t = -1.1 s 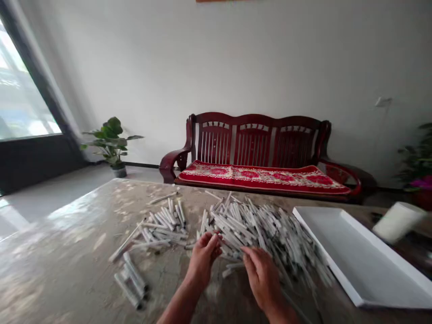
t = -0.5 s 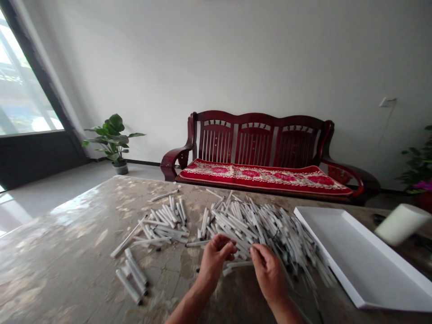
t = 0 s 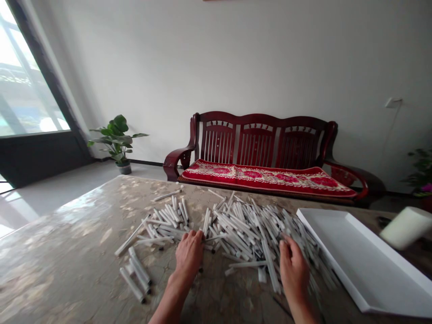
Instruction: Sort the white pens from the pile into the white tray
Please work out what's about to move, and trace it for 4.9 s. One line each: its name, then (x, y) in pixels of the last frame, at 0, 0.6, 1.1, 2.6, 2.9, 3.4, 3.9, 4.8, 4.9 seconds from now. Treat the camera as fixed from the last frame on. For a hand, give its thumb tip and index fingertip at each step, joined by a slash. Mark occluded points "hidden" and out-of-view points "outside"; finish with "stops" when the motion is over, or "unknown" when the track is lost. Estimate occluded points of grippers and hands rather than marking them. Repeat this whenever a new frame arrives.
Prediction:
white pen: (206, 239) (240, 250) (232, 238) (236, 246) stops
left hand: (200, 243)/(204, 244) (236, 252)/(240, 251) (232, 240)/(233, 247) (235, 241)/(230, 242) stops
right hand: (283, 242)/(281, 235) (256, 245)/(255, 263) (273, 241)/(268, 239) (252, 248)/(248, 257) (254, 248)/(248, 249) (252, 248)/(248, 257) (251, 247)/(247, 253) (250, 249)/(247, 247) (249, 248)/(246, 252)

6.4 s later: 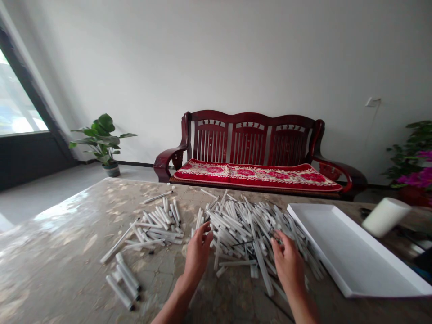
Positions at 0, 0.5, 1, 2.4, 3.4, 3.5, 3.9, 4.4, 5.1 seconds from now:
white pen: (208, 232) (172, 235) hidden hidden hidden hidden hidden hidden hidden
white pen: hidden hidden hidden (179, 237) (235, 252) (233, 251) (221, 238) (227, 243) (232, 244)
left hand: (213, 232)/(212, 225) (167, 242)/(176, 231) (189, 231)/(191, 229) (184, 237)/(186, 235) (238, 256)/(239, 259) (235, 252)/(237, 255) (220, 232)/(219, 231) (220, 234)/(217, 235) (225, 236)/(219, 240)
right hand: (275, 239)/(275, 232) (244, 259)/(232, 249) (245, 254)/(237, 246) (273, 238)/(274, 233) (243, 250)/(245, 265) (248, 247)/(247, 258) (258, 246)/(251, 241) (244, 250)/(243, 265) (249, 247)/(245, 257)

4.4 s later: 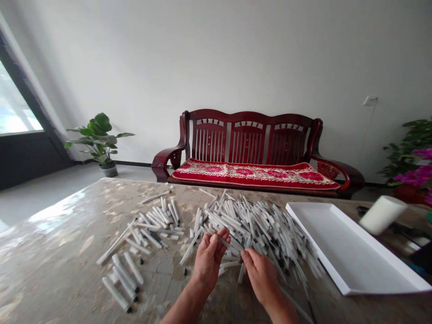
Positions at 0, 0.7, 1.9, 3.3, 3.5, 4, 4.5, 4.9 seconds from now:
white pen: (225, 243) (230, 244) (230, 243) (195, 228) (169, 232) hidden hidden hidden
white pen: hidden hidden hidden hidden hidden (189, 238) (234, 252) (236, 255)
left hand: (218, 234)/(215, 235) (223, 236)/(217, 239) (224, 235)/(217, 241) (197, 231)/(200, 224) (167, 237)/(176, 227) (185, 241)/(190, 236) (237, 259)/(238, 257) (237, 259)/(237, 264)
right hand: (242, 249)/(242, 265) (247, 246)/(243, 257) (248, 244)/(242, 253) (266, 242)/(264, 238) (256, 246)/(254, 242) (255, 247)/(252, 244) (241, 254)/(237, 251) (239, 255)/(242, 266)

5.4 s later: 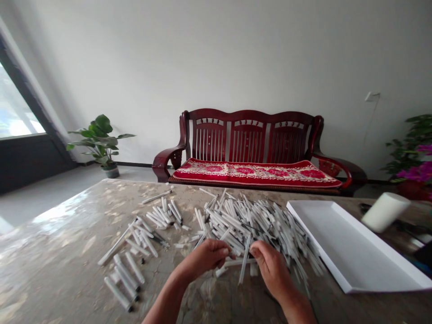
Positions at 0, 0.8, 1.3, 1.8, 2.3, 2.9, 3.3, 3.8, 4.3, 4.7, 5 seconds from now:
white pen: (228, 255) (227, 240) (228, 240) (228, 239) (228, 239) (228, 239) (223, 236) (206, 231) (231, 240) (208, 229) (206, 222)
left hand: (233, 253)/(234, 262) (222, 231)/(217, 233) (224, 234)/(216, 238) (224, 233)/(216, 238) (223, 234)/(216, 238) (222, 232)/(215, 237) (215, 232)/(210, 235) (200, 228)/(196, 233) (227, 239)/(228, 235) (216, 229)/(217, 236) (212, 230)/(210, 220)
right hand: (252, 248)/(249, 254) (247, 248)/(245, 259) (250, 245)/(246, 251) (250, 246)/(246, 246) (251, 245)/(248, 239) (251, 244)/(246, 246) (259, 240)/(258, 232) (271, 237)/(268, 236) (245, 248)/(240, 251) (256, 244)/(253, 238) (253, 245)/(251, 237)

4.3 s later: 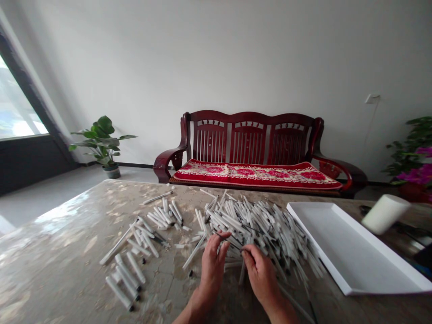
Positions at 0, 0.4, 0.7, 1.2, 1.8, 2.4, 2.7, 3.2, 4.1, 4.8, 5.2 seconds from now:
white pen: (232, 241) (208, 230) (206, 223) (176, 209) hidden hidden hidden hidden hidden hidden hidden
white pen: hidden hidden hidden hidden (190, 208) (221, 240) (227, 244) (230, 244) stops
left hand: (227, 240)/(228, 237) (217, 230)/(218, 237) (213, 231)/(210, 221) (192, 214)/(190, 210) (190, 218)/(193, 219) (224, 236)/(222, 237) (233, 244)/(231, 244) stops
right hand: (245, 250)/(240, 252) (257, 246)/(254, 240) (253, 247)/(251, 239) (234, 269)/(229, 255) (213, 287)/(210, 271) (244, 252)/(239, 250) (247, 249)/(245, 257) (246, 251)/(245, 252) (249, 249)/(246, 243) (248, 248)/(245, 247) (249, 248)/(245, 246)

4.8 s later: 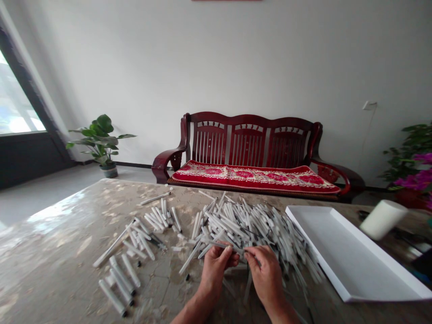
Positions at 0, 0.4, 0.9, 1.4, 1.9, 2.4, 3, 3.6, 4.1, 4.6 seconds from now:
white pen: (233, 249) (232, 249) (229, 246) (230, 247) (219, 237) (228, 241) (218, 236) (204, 235) (178, 212) hidden
left hand: (232, 246)/(230, 249) (232, 245)/(230, 250) (229, 242)/(227, 248) (230, 243)/(227, 244) (229, 238)/(226, 241) (218, 230)/(225, 229) (219, 235)/(217, 225) (205, 237)/(207, 228) (187, 224)/(186, 220) (222, 227)/(219, 230)
right hand: (247, 251)/(244, 251) (247, 252)/(243, 250) (251, 248)/(248, 246) (250, 247)/(249, 248) (275, 241)/(273, 235) (246, 250)/(242, 252) (248, 252)/(248, 242) (236, 267)/(224, 265) (235, 270)/(224, 272) (250, 253)/(246, 245)

